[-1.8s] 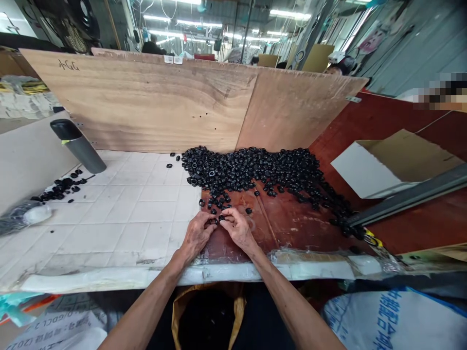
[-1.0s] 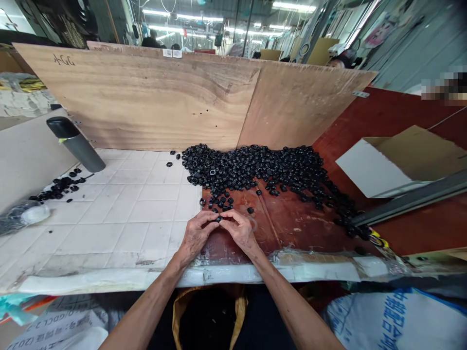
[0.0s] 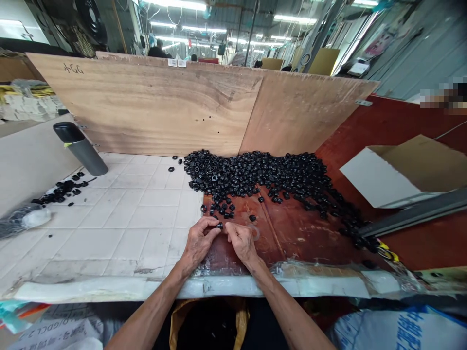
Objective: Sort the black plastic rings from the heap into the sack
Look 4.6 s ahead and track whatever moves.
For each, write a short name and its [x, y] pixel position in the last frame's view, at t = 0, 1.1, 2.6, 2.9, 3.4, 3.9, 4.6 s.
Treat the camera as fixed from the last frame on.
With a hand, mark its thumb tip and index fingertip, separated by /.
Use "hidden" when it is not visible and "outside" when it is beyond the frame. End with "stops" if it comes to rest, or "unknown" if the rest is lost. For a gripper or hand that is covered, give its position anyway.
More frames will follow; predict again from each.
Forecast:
black plastic ring: [220, 227] [210, 284] hidden hidden hidden hidden hidden
heap of black plastic rings: [247, 176] [247, 176] [246, 175] [244, 174] [254, 181] [257, 190] [244, 187]
left hand: [219, 229]/[219, 225] [210, 271]/[208, 269] [202, 156]/[197, 160] [202, 167]/[200, 170] [214, 189]/[210, 193] [213, 209]/[209, 203] [211, 259]/[198, 222]
right hand: [227, 225]/[223, 236] [218, 255]/[221, 262] [222, 221]/[229, 209] [225, 216]/[230, 208] [235, 212]/[237, 207] [253, 215]/[251, 211] [286, 192]/[295, 189]

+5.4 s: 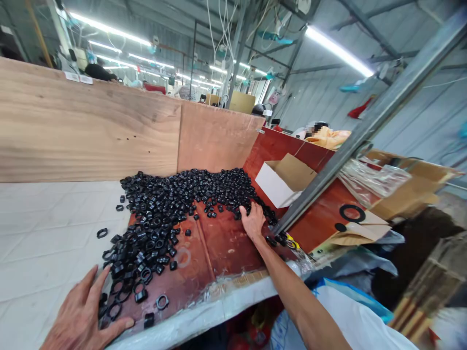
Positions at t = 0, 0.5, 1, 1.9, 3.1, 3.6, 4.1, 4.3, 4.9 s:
heap of black plastic rings: [171, 206] [171, 210] [173, 216] [163, 227] [167, 220] stops
black plastic ring: hidden hidden hidden hidden [161, 318] [145, 325] [128, 332] [127, 320] [129, 326]
left hand: [123, 311]/[106, 266] [125, 315]/[108, 268] [139, 319]/[113, 265] [143, 334]/[144, 325] [150, 336]/[154, 326] [156, 321]/[164, 296] [124, 338]/[128, 319] [124, 338]/[129, 321] [129, 336]/[130, 320]
right hand: [242, 207]/[252, 204] [216, 196]/[217, 193] [188, 210]/[190, 207] [164, 294]/[171, 257] [179, 284]/[183, 281] [176, 292]/[175, 279] [137, 323]/[127, 325] [138, 327]/[129, 323] [140, 323]/[129, 326]

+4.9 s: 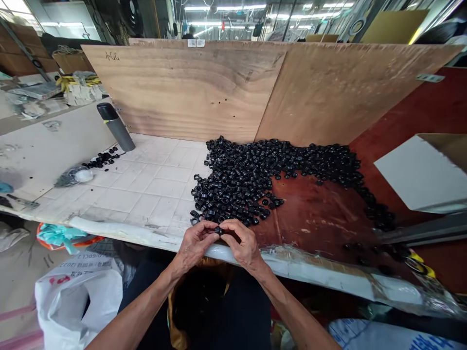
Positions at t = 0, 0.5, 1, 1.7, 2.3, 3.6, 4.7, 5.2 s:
black plastic ring: [218, 230] [219, 229] [218, 229] [218, 232] [218, 230] [204, 274] hidden hidden
black plastic ring: hidden hidden hidden hidden hidden [249, 237] [248, 235] [232, 237]
left hand: [218, 235]/[217, 228] [218, 235]/[218, 229] [219, 234]/[219, 228] [219, 235]/[220, 231] [217, 234]/[218, 227] [201, 280]/[205, 272] [199, 259]/[201, 257] [215, 234]/[221, 228]
right hand: [225, 232]/[219, 230] [225, 232]/[222, 231] [223, 231]/[222, 230] [223, 228]/[222, 237] [224, 233]/[220, 230] [207, 276]/[204, 278] [248, 245]/[246, 234] [233, 239]/[234, 233]

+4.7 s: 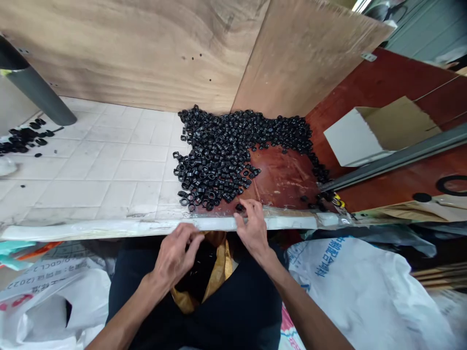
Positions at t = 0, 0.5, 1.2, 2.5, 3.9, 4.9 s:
black plastic ring: [239, 207] [227, 211] [208, 206] [206, 208] [202, 247] hidden
left hand: [198, 238]/[199, 235] [208, 211]/[213, 205] [205, 208]/[206, 198] [207, 213]/[209, 204] [202, 251]/[206, 241] [188, 218]/[188, 216]
right hand: [239, 215]/[237, 206] [226, 213]/[225, 208] [214, 210]/[214, 204] [212, 209]/[208, 211] [207, 240]/[207, 252] [219, 212]/[215, 207]

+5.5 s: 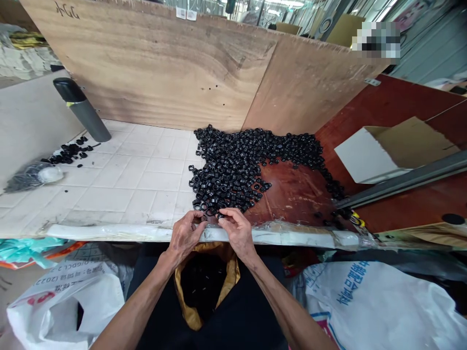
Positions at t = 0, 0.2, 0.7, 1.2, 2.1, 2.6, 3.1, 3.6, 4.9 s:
black plastic ring: [220, 215] [208, 220] [205, 221] [204, 222] [201, 223] [201, 225] [206, 243] [213, 249] hidden
yellow sack: [205, 282] [205, 282] [205, 282] [205, 282] [205, 282] [205, 282] [205, 282] [205, 282] [216, 283]
left hand: [204, 222]/[202, 216] [205, 225]/[203, 218] [203, 227]/[203, 217] [202, 228]/[202, 220] [202, 228]/[202, 219] [201, 231]/[202, 222] [206, 248]/[204, 239] [210, 258]/[213, 247] [190, 260]/[184, 271]
right hand: [222, 219]/[220, 213] [210, 223]/[211, 214] [209, 224]/[206, 218] [206, 223]/[208, 214] [208, 222]/[205, 227] [208, 227]/[206, 224] [211, 241]/[210, 241] [216, 249]/[217, 254] unknown

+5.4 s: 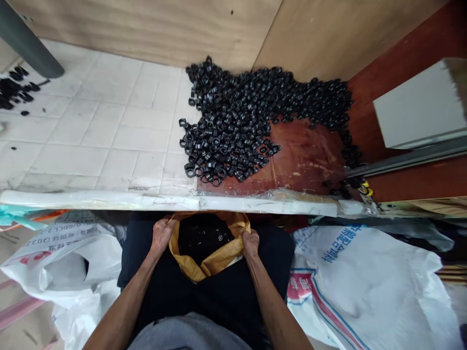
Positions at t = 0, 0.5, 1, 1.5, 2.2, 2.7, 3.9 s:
black plastic ring: hidden hidden [238, 180] [223, 182] [220, 183] [219, 184] [216, 183]
left hand: [177, 217]/[174, 225] [210, 194]/[210, 188] [214, 187]/[216, 181] [213, 190]/[216, 179] [219, 190]/[217, 182] [217, 189]/[219, 183] [211, 187]/[215, 181]
right hand: [243, 226]/[244, 226] [248, 187]/[248, 180] [237, 185]/[235, 178] [223, 187]/[226, 184] [222, 187]/[222, 182] [219, 186]/[221, 189] [219, 189]/[220, 191]

